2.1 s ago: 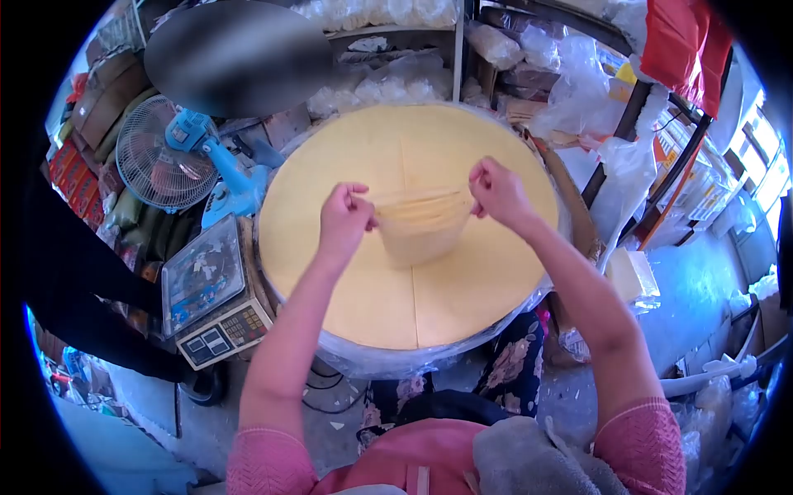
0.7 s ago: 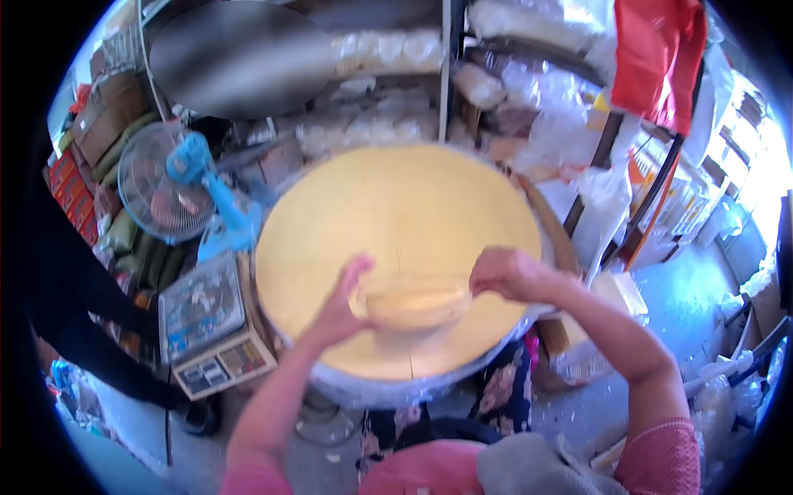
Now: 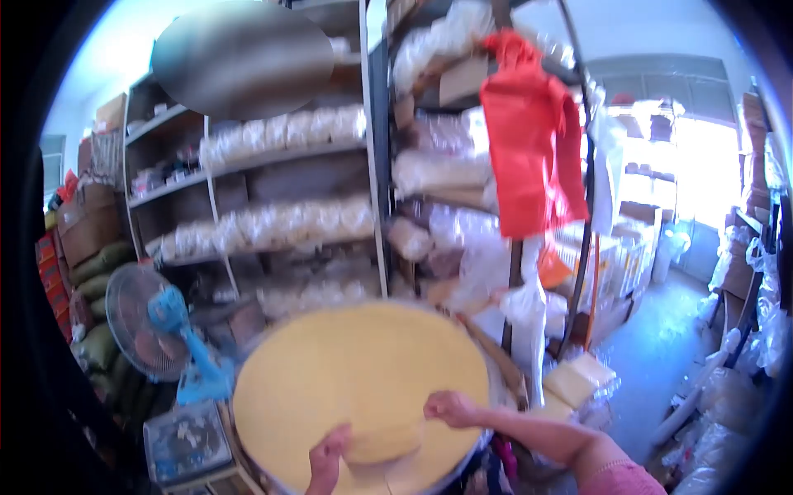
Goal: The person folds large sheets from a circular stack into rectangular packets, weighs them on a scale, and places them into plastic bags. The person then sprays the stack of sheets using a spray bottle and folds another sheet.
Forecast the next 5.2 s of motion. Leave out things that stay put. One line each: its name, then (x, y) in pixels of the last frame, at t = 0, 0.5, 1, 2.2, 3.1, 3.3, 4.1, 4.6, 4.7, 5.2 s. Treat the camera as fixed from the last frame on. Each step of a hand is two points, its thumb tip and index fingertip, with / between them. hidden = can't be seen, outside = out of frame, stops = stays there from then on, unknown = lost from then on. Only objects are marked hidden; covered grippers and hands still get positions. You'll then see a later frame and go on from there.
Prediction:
clear plastic bag of folded yellow sheets: (384, 443) (386, 439) (378, 441) (377, 442) (374, 447) (373, 447) stops
left hand: (351, 444)/(341, 424) (371, 452)/(353, 439) (343, 443)/(343, 436) (362, 449)/(347, 438) (365, 452)/(349, 440) (364, 452)/(349, 440) (365, 452)/(348, 439) (366, 453)/(349, 439) (365, 453)/(349, 439) (360, 446)/(341, 431)
right hand: (430, 415)/(432, 414) (424, 419)/(427, 415) (418, 418)/(421, 415) (404, 425)/(408, 422) (389, 435)/(393, 431) (386, 434)/(390, 430) (372, 438)/(375, 434) (363, 440)/(366, 434) (362, 440)/(365, 435) (348, 430)/(354, 428)

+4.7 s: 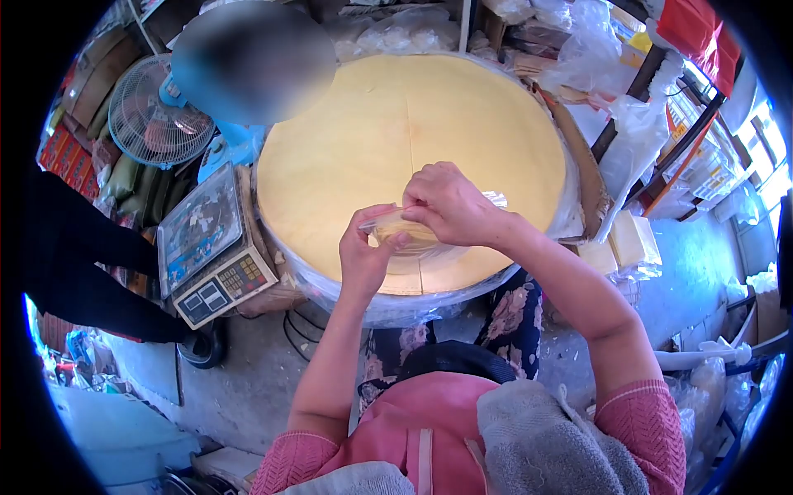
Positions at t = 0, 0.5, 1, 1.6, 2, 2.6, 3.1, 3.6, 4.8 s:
clear plastic bag of folded yellow sheets: (409, 233) (414, 233) (429, 227) (434, 224) (461, 204) (516, 227) (630, 278) (610, 248) (605, 252)
pink spray bottle: (546, 279) (546, 279) (546, 279) (546, 279) (546, 279) (546, 279) (546, 279) (546, 279) (565, 283)
left hand: (409, 235)/(389, 210) (403, 223)/(381, 197) (468, 247)/(464, 215) (462, 264)/(463, 234) (410, 257)/(424, 251) (483, 257)/(482, 236) (510, 240)/(510, 211) (509, 242)/(508, 214) (415, 339)/(415, 340)
right hand: (410, 216)/(417, 208) (392, 196)/(402, 194) (480, 197)/(482, 207) (475, 188)/(480, 193) (466, 128)/(465, 132) (554, 296)/(544, 280) (620, 313)/(616, 306) (606, 268)/(612, 271) (619, 227)/(613, 268)

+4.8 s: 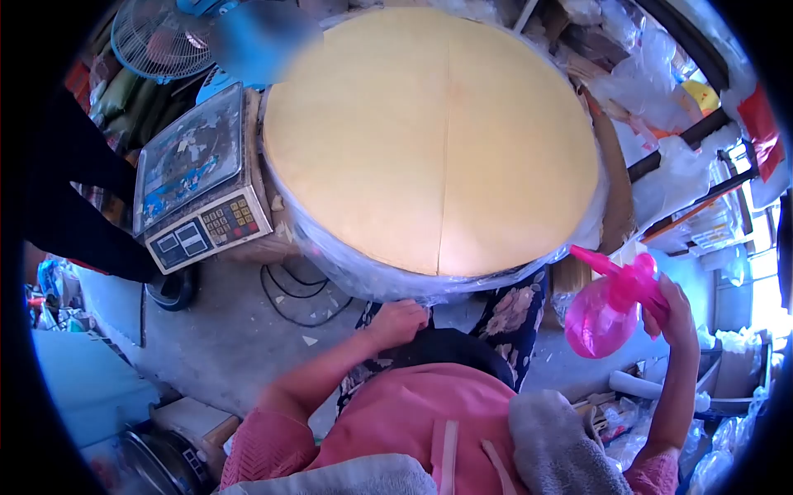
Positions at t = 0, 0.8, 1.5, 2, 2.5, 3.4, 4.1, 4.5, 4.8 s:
pink spray bottle: (607, 309) (475, 41) (569, 223) (589, 359) (540, 290) (553, 283) (553, 283) hidden hidden
large thin yellow sheet: (440, 124) (440, 124) (440, 124) (440, 124) (440, 124) (436, 130) (519, 114) (539, 135) (521, 159)
left hand: (420, 324)/(420, 325) (410, 306)/(412, 309) (417, 318)/(415, 322) (431, 325)/(432, 328) (471, 272)/(475, 261) (465, 249)/(472, 245) (491, 219)/(492, 201) (475, 114)/(458, 72) (440, 104)/(452, 102)
right hand: (667, 271)/(647, 305) outside (607, 133)/(601, 174) (623, 340)/(614, 346) (538, 307)/(539, 305) (493, 272)/(496, 249) (631, 95)/(628, 96) (673, 234)/(679, 231) (641, 294)/(642, 283)

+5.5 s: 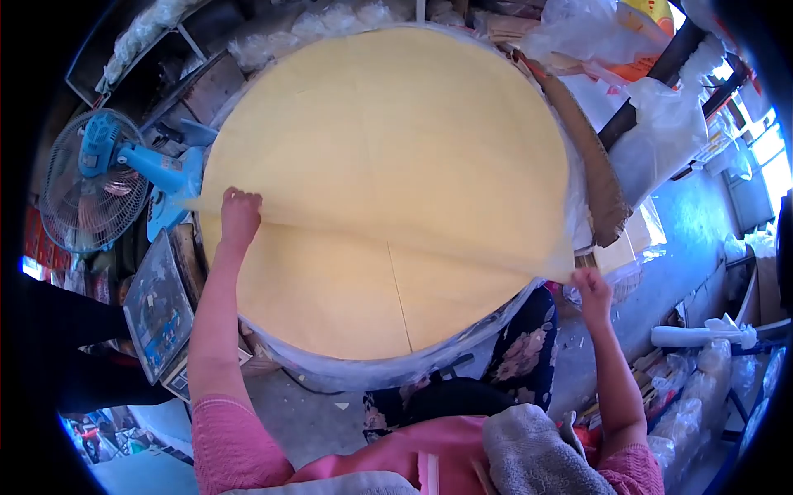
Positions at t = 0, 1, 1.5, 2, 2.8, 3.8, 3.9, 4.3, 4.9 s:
large thin yellow sheet: (390, 167) (381, 159) (386, 164) (376, 183) (389, 189) (407, 205) (409, 206) (412, 188) (407, 195)
left hand: (250, 206)/(257, 207) (290, 191)/(279, 169) (383, 236)/(385, 201) (386, 239)/(386, 207) (353, 163)/(341, 138) (361, 269)/(377, 248) (362, 265)/(377, 248) (377, 257)/(368, 265) (377, 275)/(370, 286)
right hand: (577, 278)/(575, 278) (488, 238)/(486, 205) (437, 110)/(447, 98) (431, 178)/(423, 158) (443, 185)/(438, 157) (472, 249)/(449, 236) (477, 249)/(452, 239) (471, 247)/(475, 237) (457, 237)/(474, 253)

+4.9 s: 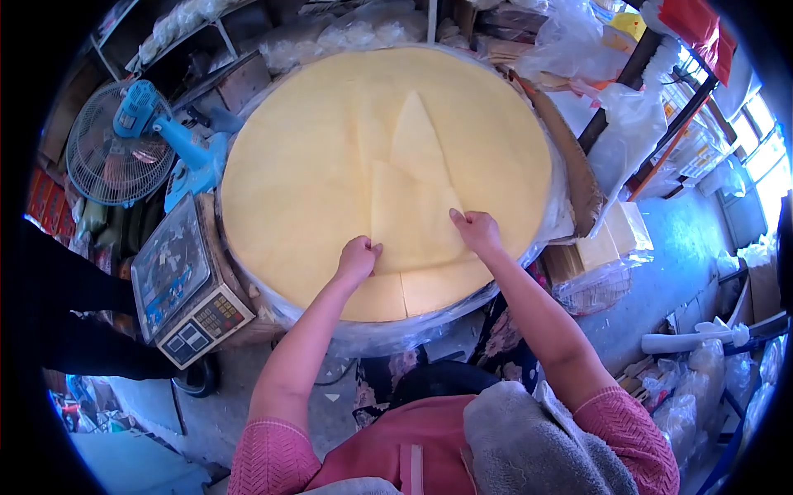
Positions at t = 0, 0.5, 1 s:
left hand: (380, 245)/(373, 255) (403, 245)/(389, 211) (379, 171)/(366, 153)
right hand: (451, 213)/(465, 230) (437, 221)/(448, 200) (436, 214)/(440, 188)

